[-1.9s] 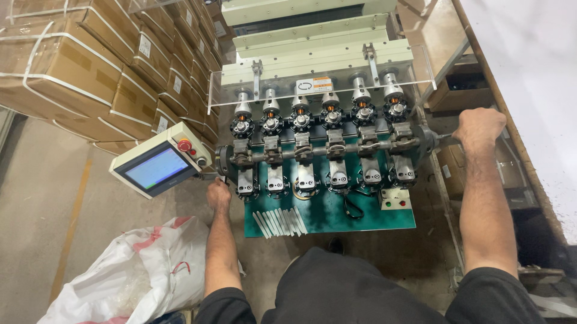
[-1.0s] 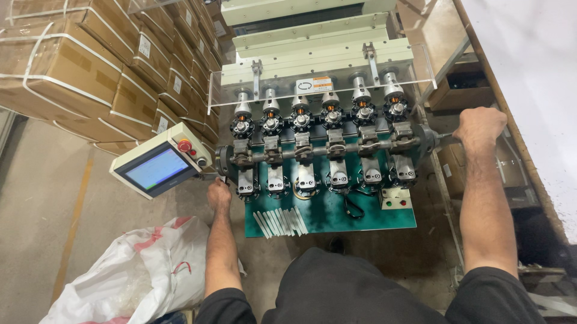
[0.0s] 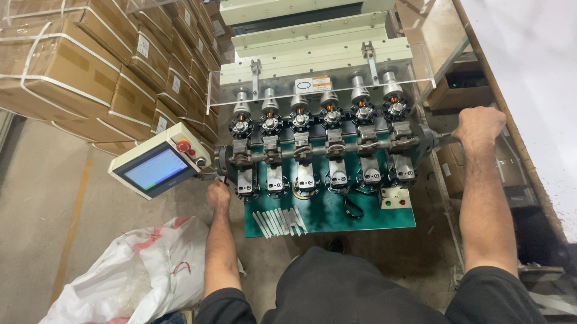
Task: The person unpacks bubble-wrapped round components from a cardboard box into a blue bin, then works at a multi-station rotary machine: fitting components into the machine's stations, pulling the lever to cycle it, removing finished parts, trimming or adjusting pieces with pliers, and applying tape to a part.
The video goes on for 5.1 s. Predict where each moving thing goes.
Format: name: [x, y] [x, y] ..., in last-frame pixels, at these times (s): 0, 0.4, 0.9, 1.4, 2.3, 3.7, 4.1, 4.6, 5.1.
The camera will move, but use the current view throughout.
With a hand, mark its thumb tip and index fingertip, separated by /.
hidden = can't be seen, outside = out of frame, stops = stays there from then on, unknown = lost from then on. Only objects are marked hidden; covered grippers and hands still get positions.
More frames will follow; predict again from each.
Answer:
short locking lever with red knob: [223, 183] [223, 183] [223, 183] [222, 181] [224, 196] [222, 190] [221, 198] [224, 205] [223, 200]
long turning lever with red knob: [453, 133] [453, 133] [453, 133] [454, 135] [467, 140] hidden [464, 145] [464, 122] [476, 144]
left hand: [217, 174]/[223, 182] [217, 174]/[225, 182] [217, 174]/[225, 181] [217, 173]/[223, 182] [290, 218]/[301, 222] [216, 184]/[216, 184] [216, 191]/[216, 193] stops
right hand: [452, 137]/[471, 129] [452, 137]/[471, 128] [453, 137]/[472, 129] [453, 139]/[472, 130] [469, 142]/[482, 134] unknown

